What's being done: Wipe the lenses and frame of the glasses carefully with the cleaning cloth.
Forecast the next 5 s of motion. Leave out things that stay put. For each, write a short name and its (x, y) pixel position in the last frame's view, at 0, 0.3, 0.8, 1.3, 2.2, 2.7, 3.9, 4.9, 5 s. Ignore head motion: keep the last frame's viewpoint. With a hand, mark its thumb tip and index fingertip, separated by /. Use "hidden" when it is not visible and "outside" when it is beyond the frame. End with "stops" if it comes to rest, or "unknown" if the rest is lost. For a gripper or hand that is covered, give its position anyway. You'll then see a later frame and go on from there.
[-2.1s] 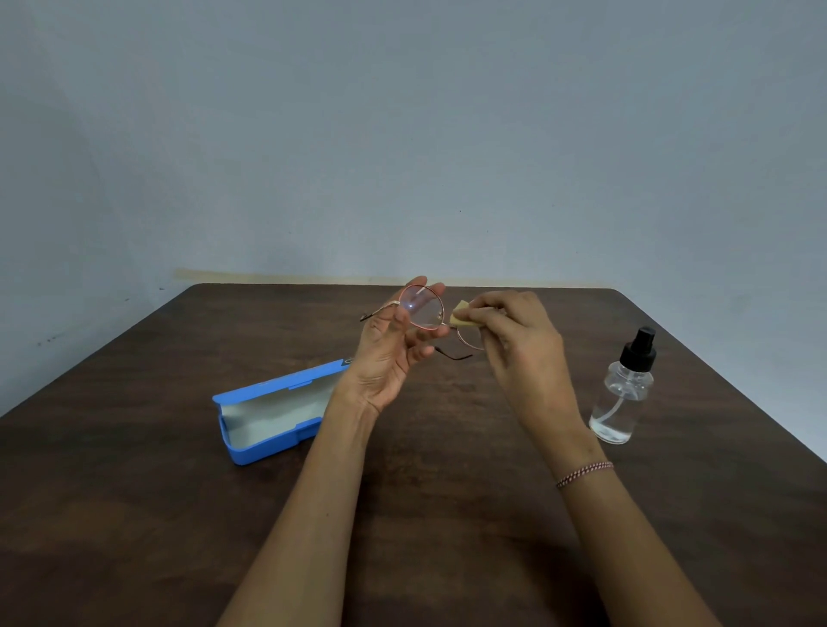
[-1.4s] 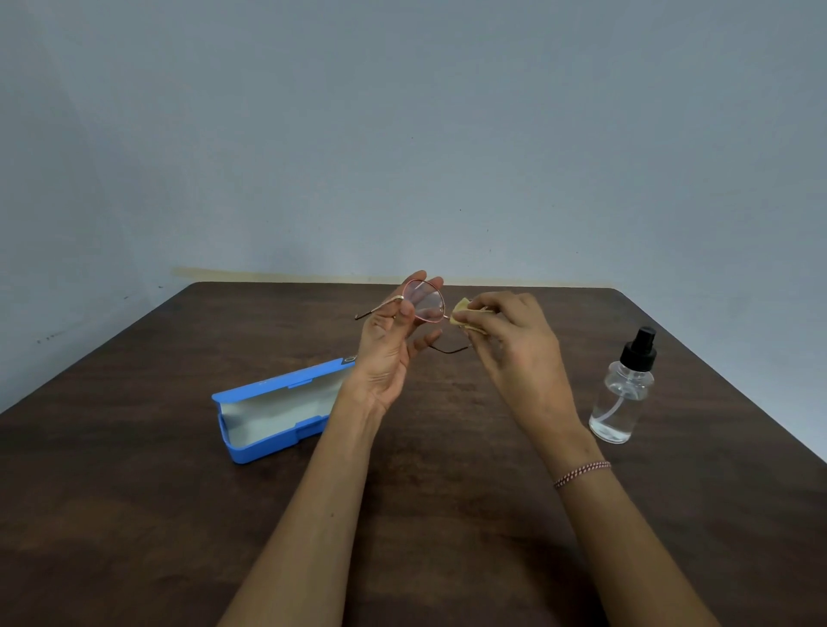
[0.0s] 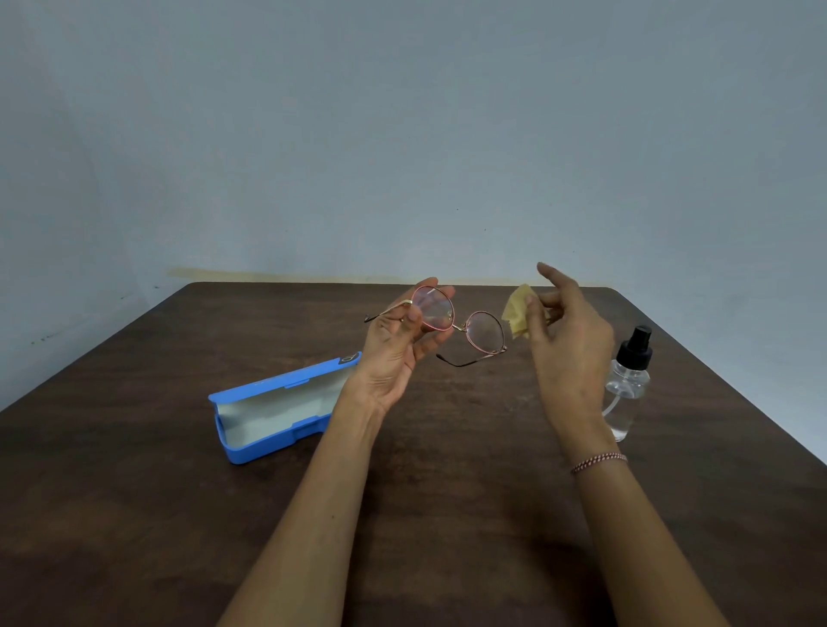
round pink wire-frame glasses: (459, 327) (468, 332) (472, 340) (447, 316) (456, 311) (458, 307) (450, 298) (452, 303) (439, 299)
yellow cleaning cloth: (519, 310) (510, 314) (507, 321) (472, 309) (489, 309) (493, 309) (477, 303) (472, 312) (456, 325)
left hand: (431, 304)/(445, 284) (439, 307)/(452, 287) (445, 316)/(460, 291) (415, 300)/(423, 274) (458, 307)/(462, 280) (469, 309)/(486, 290) (465, 302)/(483, 282) (471, 315)/(484, 292) (460, 310)/(474, 286)
right hand: (533, 293)/(541, 260) (517, 313)/(517, 286) (517, 316)/(512, 304) (473, 326)/(469, 301) (466, 328)/(481, 299) (469, 329)/(486, 299) (468, 324)/(475, 295) (479, 320)/(478, 300) (465, 332)/(459, 310)

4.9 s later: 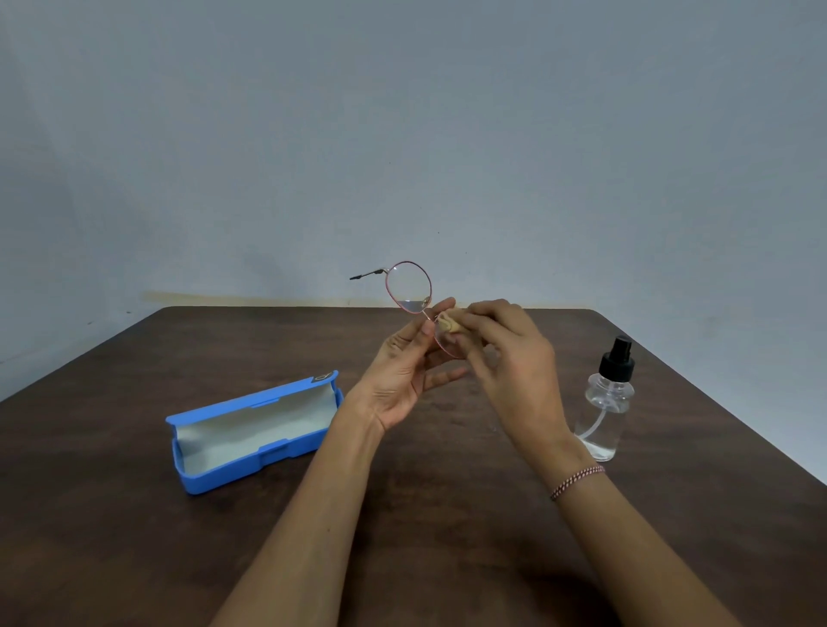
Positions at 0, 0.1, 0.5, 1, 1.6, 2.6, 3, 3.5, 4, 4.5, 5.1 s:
round pink wire-frame glasses: (428, 314) (415, 310) (417, 308) (417, 312) (421, 320) (398, 309) (396, 309) (404, 313) (417, 318) stops
yellow cleaning cloth: (450, 323) (433, 337) (441, 322) (440, 322) (458, 314) (441, 332) (424, 342) (436, 343) (457, 329) stops
left hand: (447, 324)/(461, 304) (436, 318)/(451, 297) (435, 314)/(451, 292) (435, 321)/(453, 300) (442, 331)/(453, 304) (415, 313)/(434, 290) (414, 314)/(433, 292) (421, 320)/(439, 298) (437, 329)/(450, 307) stops
right hand: (457, 332)/(455, 311) (442, 345)/(436, 322) (453, 334)/(443, 309) (447, 338)/(442, 311) (471, 329)/(464, 300) (456, 337)/(448, 315) (439, 349)/(427, 325) (448, 344)/(434, 323) (467, 334)/(459, 312) stops

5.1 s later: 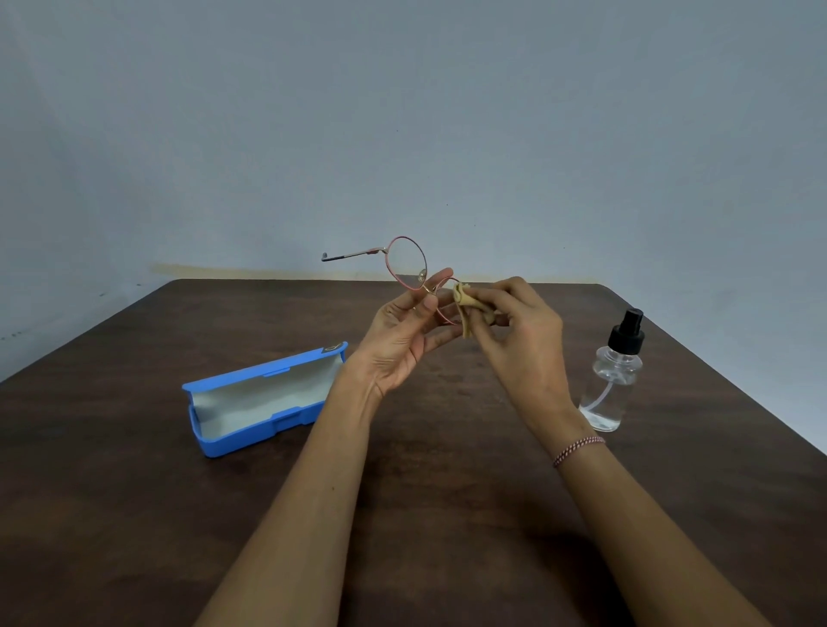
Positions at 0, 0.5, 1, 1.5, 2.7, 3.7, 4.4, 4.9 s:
round pink wire-frame glasses: (425, 290) (408, 281) (431, 284) (433, 288) (406, 312) (420, 316) (427, 314) (428, 313)
yellow cleaning cloth: (467, 303) (455, 309) (487, 302) (485, 312) (490, 329) (481, 312) (479, 312) (489, 309)
left hand: (445, 301)/(458, 276) (430, 286)/(445, 265) (440, 293)/(459, 274) (444, 300)/(458, 284) (436, 312)/(432, 305) (451, 315)/(449, 310) (461, 318)/(458, 307) (461, 317)/(460, 307)
right hand: (470, 306)/(466, 285) (459, 320)/(454, 296) (492, 295)/(494, 280) (473, 309)/(480, 293) (492, 312)/(487, 324) (490, 311)/(482, 308) (478, 308)/(479, 295) (480, 310)/(479, 305)

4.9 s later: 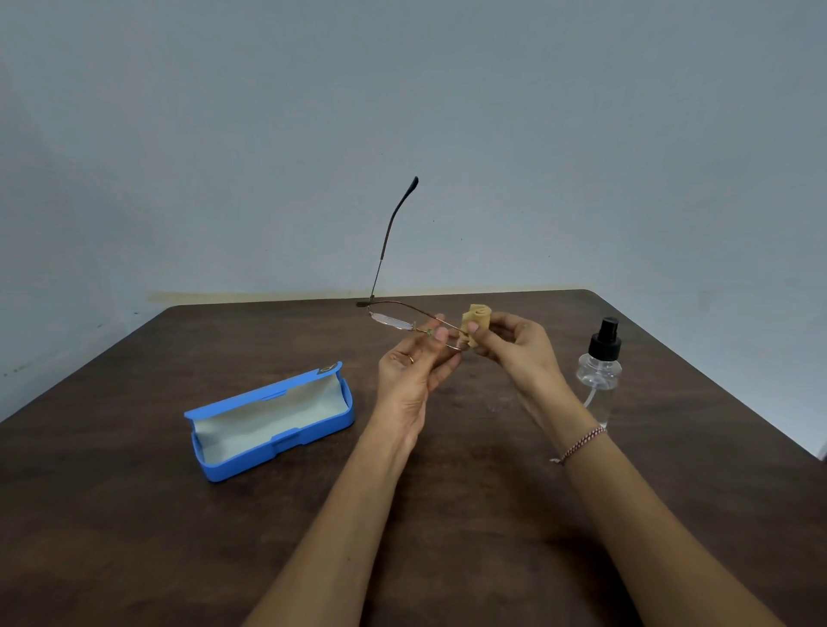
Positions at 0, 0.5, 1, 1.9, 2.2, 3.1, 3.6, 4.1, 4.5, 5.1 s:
yellow cleaning cloth: (476, 323) (459, 325) (459, 337) (495, 313) (471, 327) (528, 276) (484, 315) (470, 325) (482, 314) (531, 284)
left hand: (448, 333)/(448, 323) (453, 339)/(451, 324) (462, 349)/(456, 332) (451, 335)/(446, 318) (443, 331)/(439, 314) (427, 327)/(434, 323) (427, 327)/(430, 317) (433, 327)/(434, 317) (432, 327)/(436, 316) (427, 330)/(435, 325)
right hand: (467, 325)/(466, 319) (459, 329)/(459, 317) (457, 342)/(457, 334) (488, 315)/(488, 309) (461, 332)/(460, 324) (517, 279)/(537, 266) (474, 321)/(478, 311) (461, 331)/(466, 319) (471, 321)/(476, 310) (518, 286)/(532, 273)

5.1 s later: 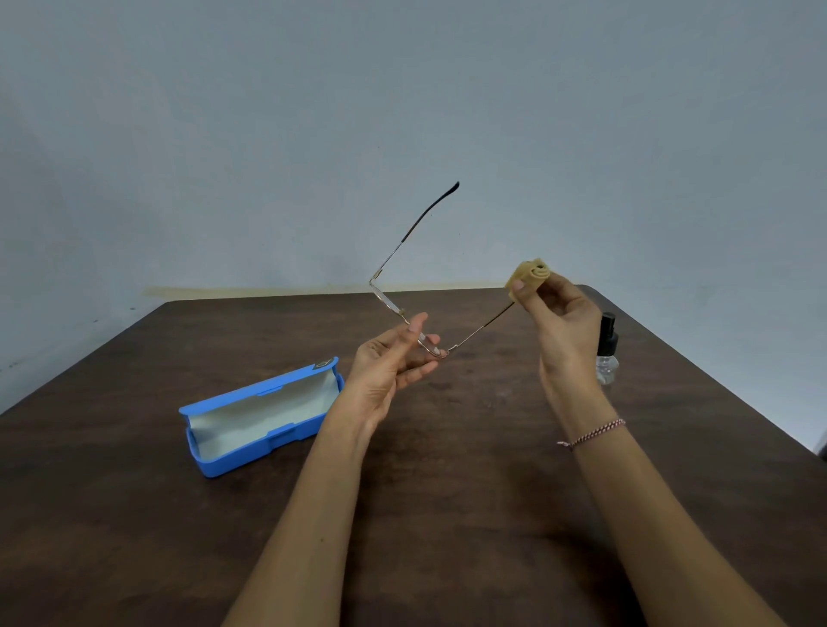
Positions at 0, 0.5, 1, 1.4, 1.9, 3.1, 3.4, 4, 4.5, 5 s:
round pink wire-frame glasses: (408, 322) (408, 317) (428, 319) (427, 326) (430, 323) (438, 325) (429, 332) (440, 333) (461, 344) (459, 343)
yellow cleaning cloth: (527, 278) (491, 300) (486, 313) (482, 321) (490, 316) (407, 302) (396, 316) (403, 306) (449, 255) (444, 257)
left hand: (422, 325)/(430, 320) (424, 323)/(430, 313) (414, 310)/(421, 313) (398, 310)/(403, 312) (402, 316)/(404, 315) (431, 338)/(419, 326) (428, 342)/(421, 328) (432, 341)/(430, 326) (453, 355)/(435, 329) (450, 356)/(434, 329)
right hand: (515, 280)/(528, 267) (479, 303)/(486, 294) (477, 318)/(481, 309) (473, 325)/(491, 313) (476, 318)/(496, 311) (409, 309)/(409, 302) (394, 321)/(398, 309) (399, 311)/(405, 300) (444, 262)/(444, 257) (441, 265)/(441, 261)

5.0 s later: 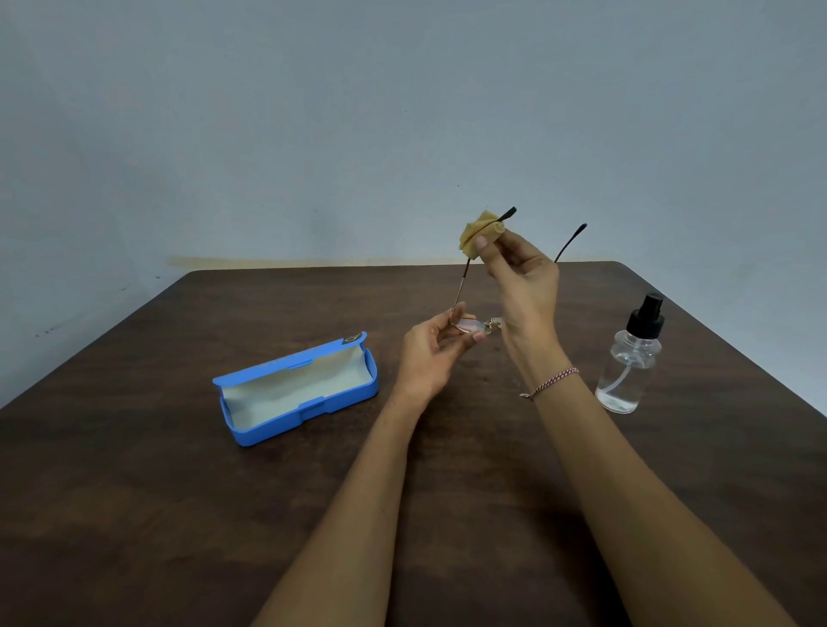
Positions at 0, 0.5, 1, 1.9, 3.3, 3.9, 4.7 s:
round pink wire-frame glasses: (491, 323) (488, 319) (475, 312) (472, 307) (450, 301) (457, 298) (462, 303)
yellow cleaning cloth: (481, 233) (468, 249) (439, 290) (449, 277) (427, 285) (437, 277) (494, 220)
left hand: (481, 336)/(464, 307) (476, 329)/(463, 301) (462, 317)/(460, 297) (473, 313)/(462, 294) (458, 306)/(449, 300) (458, 312)/(444, 291) (464, 317)/(429, 283)
right hand: (478, 241)/(477, 237) (463, 258)/(466, 248) (437, 303)/(438, 288) (442, 283)/(442, 272) (423, 295)/(429, 279) (430, 287)/(433, 270) (490, 231)/(487, 231)

